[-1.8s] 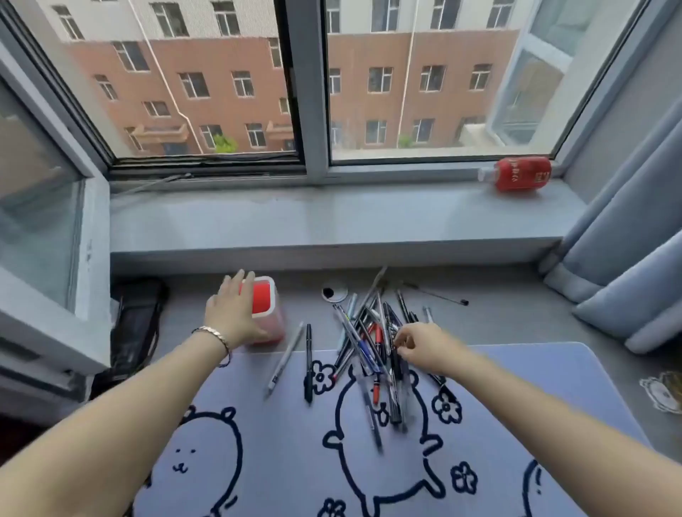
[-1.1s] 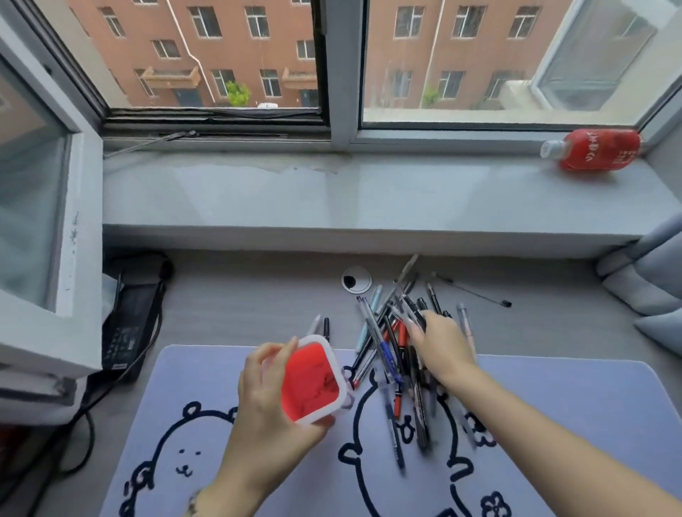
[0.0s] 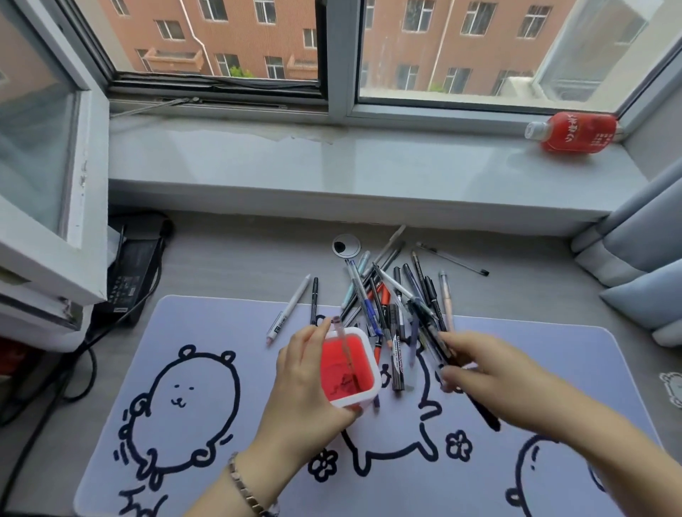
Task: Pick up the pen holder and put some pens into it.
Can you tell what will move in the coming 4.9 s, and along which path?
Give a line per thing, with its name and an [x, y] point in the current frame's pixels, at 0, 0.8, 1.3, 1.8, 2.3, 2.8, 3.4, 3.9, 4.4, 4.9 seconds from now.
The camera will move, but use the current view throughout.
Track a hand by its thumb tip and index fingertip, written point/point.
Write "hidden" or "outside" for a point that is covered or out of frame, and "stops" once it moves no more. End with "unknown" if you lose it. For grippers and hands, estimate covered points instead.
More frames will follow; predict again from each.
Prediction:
white pen holder with red interior: [347, 368] [306, 338] [308, 338] [358, 368] [375, 364] [428, 335] [430, 347] [442, 361] [455, 358] [500, 330]
black capped pen: [453, 365] [312, 343] [312, 343] [312, 343] [312, 343] [312, 343] [312, 343] hidden hidden hidden
blue-capped pen and clear pen bunch: [364, 298] [360, 286] [394, 291] [387, 364] [442, 343] stops
white pen and black pen pair: [302, 305] [302, 305] [302, 305] [302, 305] [302, 305] [307, 305] [402, 322] [425, 347] [444, 343] hidden
left hand: [369, 401]/[336, 315] [336, 359]/[290, 285] [338, 367]/[300, 288] [367, 395]/[348, 305] [396, 413]/[369, 309] [307, 331]/[292, 322] [379, 332]/[403, 319] [419, 346]/[415, 353] [472, 353]/[463, 334] [383, 289]/[377, 297]
right hand: [440, 365]/[435, 361] [359, 300]/[373, 300] [385, 294]/[382, 309] [404, 336]/[392, 344] [381, 427]/[381, 317] [409, 379]/[438, 303] [419, 385]/[443, 312] [430, 411]/[451, 325] [425, 393]/[454, 315] [473, 363]/[511, 302]

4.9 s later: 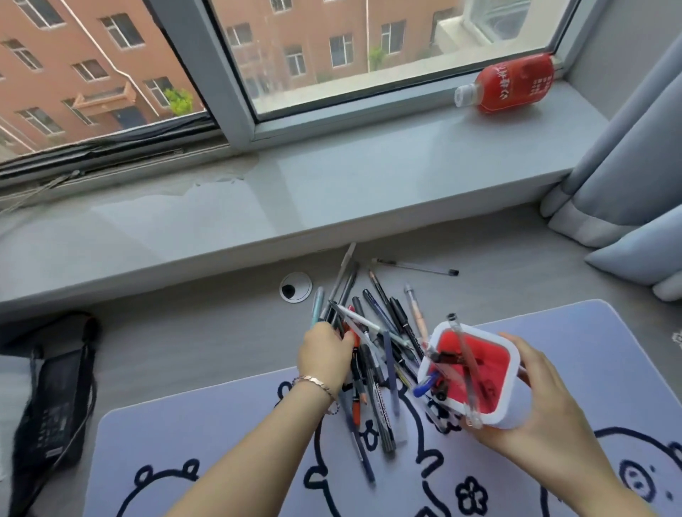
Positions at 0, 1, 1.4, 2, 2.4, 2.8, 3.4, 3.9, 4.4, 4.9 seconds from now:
white pen holder with red interior: [476, 375] [441, 404] [417, 435] [429, 448] [416, 446] [419, 468] [478, 410] [455, 418] [403, 461] [402, 480]
clear pen and black pen pair: [335, 320] [335, 376] [316, 400] [394, 440] [379, 442] hidden hidden hidden hidden hidden
red pen and black whiteboard marker: [370, 403] [370, 403] [370, 403] [370, 403] [370, 403] [370, 403] [378, 395] [303, 377] [336, 473] outside
left hand: [346, 331]/[338, 349] [345, 370]/[349, 382] [329, 401]/[331, 418] [399, 476]/[390, 438] [347, 438]/[360, 423] [397, 420]/[405, 367] [380, 367]/[359, 345] [296, 321]/[296, 333] [346, 430]/[334, 429] [366, 503]/[349, 509]
right hand: [455, 427]/[481, 336] [423, 463]/[453, 372] [406, 500]/[425, 384] [420, 510]/[424, 395] [408, 508]/[419, 394] outside/[397, 408] [453, 465]/[490, 371] [433, 469]/[462, 377] outside/[407, 406] outside/[400, 421]

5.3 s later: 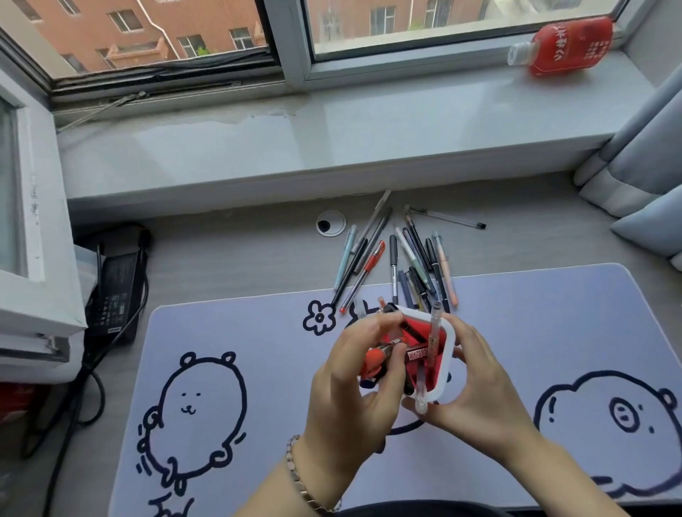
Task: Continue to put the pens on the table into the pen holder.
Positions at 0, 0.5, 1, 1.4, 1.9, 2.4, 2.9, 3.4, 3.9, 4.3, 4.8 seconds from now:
white pen holder with red interior: [421, 355] [419, 358] [269, 334] [288, 322] [313, 327] [358, 344] [338, 337] [334, 345] [342, 351] [365, 360] [380, 371]
red pen and black whiteboard marker: [389, 356] [317, 319] stops
bunch of dark pens with clear caps: hidden hidden [386, 306] [399, 247] [393, 229] [369, 326] [344, 317] [344, 317] [344, 317] [344, 317] hidden
navy frosted pen bunched with another pen: hidden hidden [378, 289] [378, 289] [378, 289] [378, 289] [378, 289] [394, 286] [406, 282] [430, 309] [407, 373]
left hand: [407, 348]/[391, 310] [439, 387]/[401, 283] [310, 368]/[247, 291] [326, 358]/[267, 275] [345, 364]/[291, 281] [389, 385]/[339, 292] [381, 374]/[322, 287] [372, 383]/[318, 296] [376, 386]/[325, 299] [397, 396]/[351, 300] [405, 410]/[367, 312]
right hand: [402, 403]/[422, 311] [396, 416]/[423, 312] [359, 327]/[371, 292] [398, 269]/[393, 263] [387, 199]/[374, 182] [384, 322]/[367, 281] [404, 302]/[393, 293] [407, 300]/[410, 286] [428, 292]/[415, 290] [425, 272]/[430, 270] [385, 353]/[416, 299]

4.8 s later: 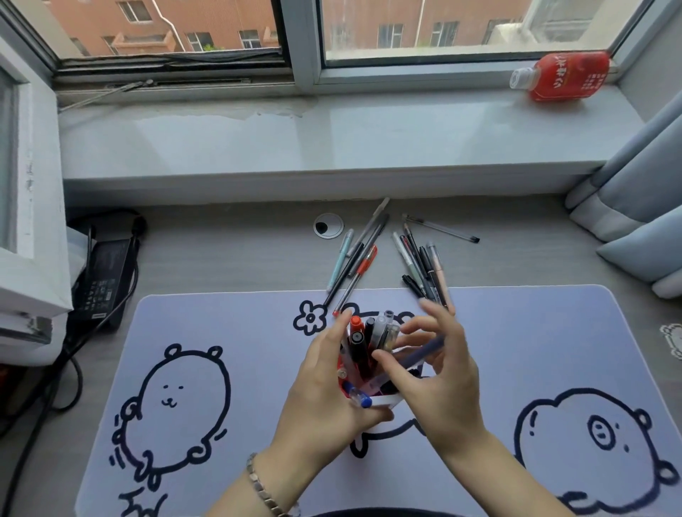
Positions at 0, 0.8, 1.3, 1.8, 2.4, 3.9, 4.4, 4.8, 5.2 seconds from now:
white pen holder with red interior: [370, 371] [351, 366] [343, 365] [344, 360] [350, 370] [369, 336] [366, 352] [377, 350] [370, 332]
navy frosted pen bunched with another pen: [407, 360] [448, 353] [363, 354] [449, 334] [360, 329] hidden hidden hidden hidden
white gel pen and black pen bunch: [410, 267] [410, 267] [410, 267] [410, 267] [410, 267] [474, 257] [408, 322] [393, 320] hidden
left hand: [392, 412]/[361, 311] [377, 402]/[339, 309] [383, 391]/[329, 303] [379, 402]/[330, 303] [383, 407]/[349, 309] [395, 372]/[356, 280] [390, 391]/[353, 297] [397, 395]/[370, 292] [388, 371]/[359, 277]
right hand: [376, 353]/[411, 301] [507, 291]/[502, 286] [404, 365]/[405, 349] [425, 322]/[428, 322] [366, 346]/[351, 307] [452, 249]/[443, 251] [399, 318]/[398, 310] [403, 318]/[394, 285] [422, 268]/[421, 256]

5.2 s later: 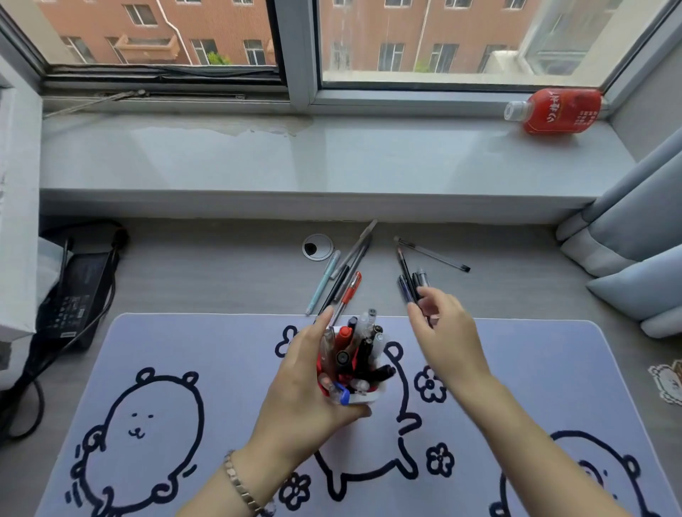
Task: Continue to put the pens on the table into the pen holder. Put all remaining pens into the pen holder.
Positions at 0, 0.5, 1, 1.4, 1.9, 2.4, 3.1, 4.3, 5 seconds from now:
white pen holder with red interior: [352, 373] [333, 373] [326, 388] [317, 390] [327, 387] [343, 389] [427, 356] [419, 353] [390, 406]
bunch of black pens: [410, 289] [409, 298] [383, 314] [359, 316] [403, 341] [353, 392] hidden hidden hidden
light blue pen and translucent white pen: [338, 265] [338, 265] [338, 265] [338, 265] [338, 265] [338, 265] [338, 265] [348, 257] [344, 396]
peach gel pen: [423, 279] [426, 285] [437, 304] stops
left hand: [369, 414]/[342, 314] [353, 412]/[319, 318] [348, 430]/[309, 330] [339, 432]/[296, 334] [350, 426]/[312, 329] [371, 432]/[328, 324] [375, 371]/[392, 287] [356, 255]/[367, 246] [371, 377]/[374, 343]
right hand: [410, 302]/[410, 288] [422, 315]/[422, 315] [394, 354]/[406, 339] [359, 327]/[375, 317] [377, 318]/[397, 309] [376, 361]/[354, 353] [414, 394]/[437, 322] [399, 383]/[427, 311] [372, 452]/[396, 354]

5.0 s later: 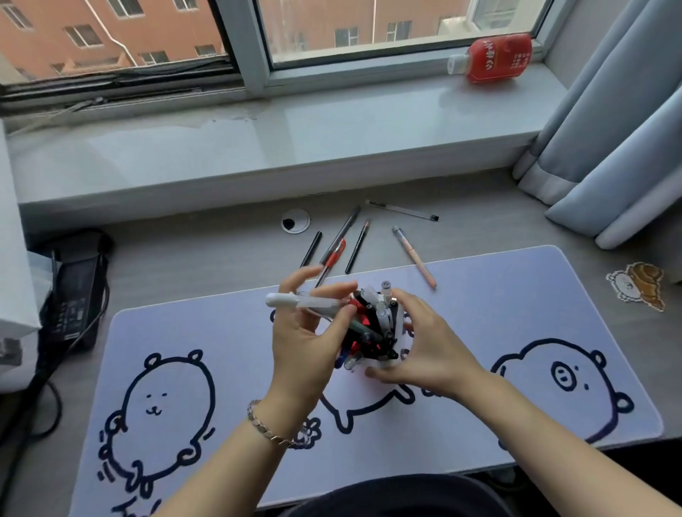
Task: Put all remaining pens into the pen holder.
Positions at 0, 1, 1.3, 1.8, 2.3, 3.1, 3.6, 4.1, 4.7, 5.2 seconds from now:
white pen holder with red interior: [375, 334] [372, 341] [370, 341] [391, 327] [419, 266] [399, 282] [375, 316] [378, 326] [372, 333] [351, 311]
light blue pen and translucent white pen: [325, 312] [333, 306] [338, 320] [376, 293] hidden hidden hidden hidden hidden hidden
black pen and gray pen pair: [325, 243] [325, 243] [325, 243] [325, 243] [327, 239] [303, 229] [314, 283] [319, 294] [351, 320] hidden
left hand: [350, 304]/[344, 264] [343, 290]/[316, 233] [324, 290]/[321, 253] [384, 292]/[385, 240] [304, 255]/[309, 251] [310, 224]/[318, 215] [347, 286]/[342, 269] [326, 286]/[299, 230] [345, 308]/[351, 270] [357, 336]/[349, 246]
right hand: [364, 372]/[374, 290] [363, 378]/[377, 290] [364, 378]/[374, 291] [378, 363]/[385, 286] [407, 293]/[429, 236] [384, 313]/[405, 247] [361, 359]/[374, 284] [362, 365]/[380, 286] [356, 367]/[369, 291] [353, 353]/[347, 271]

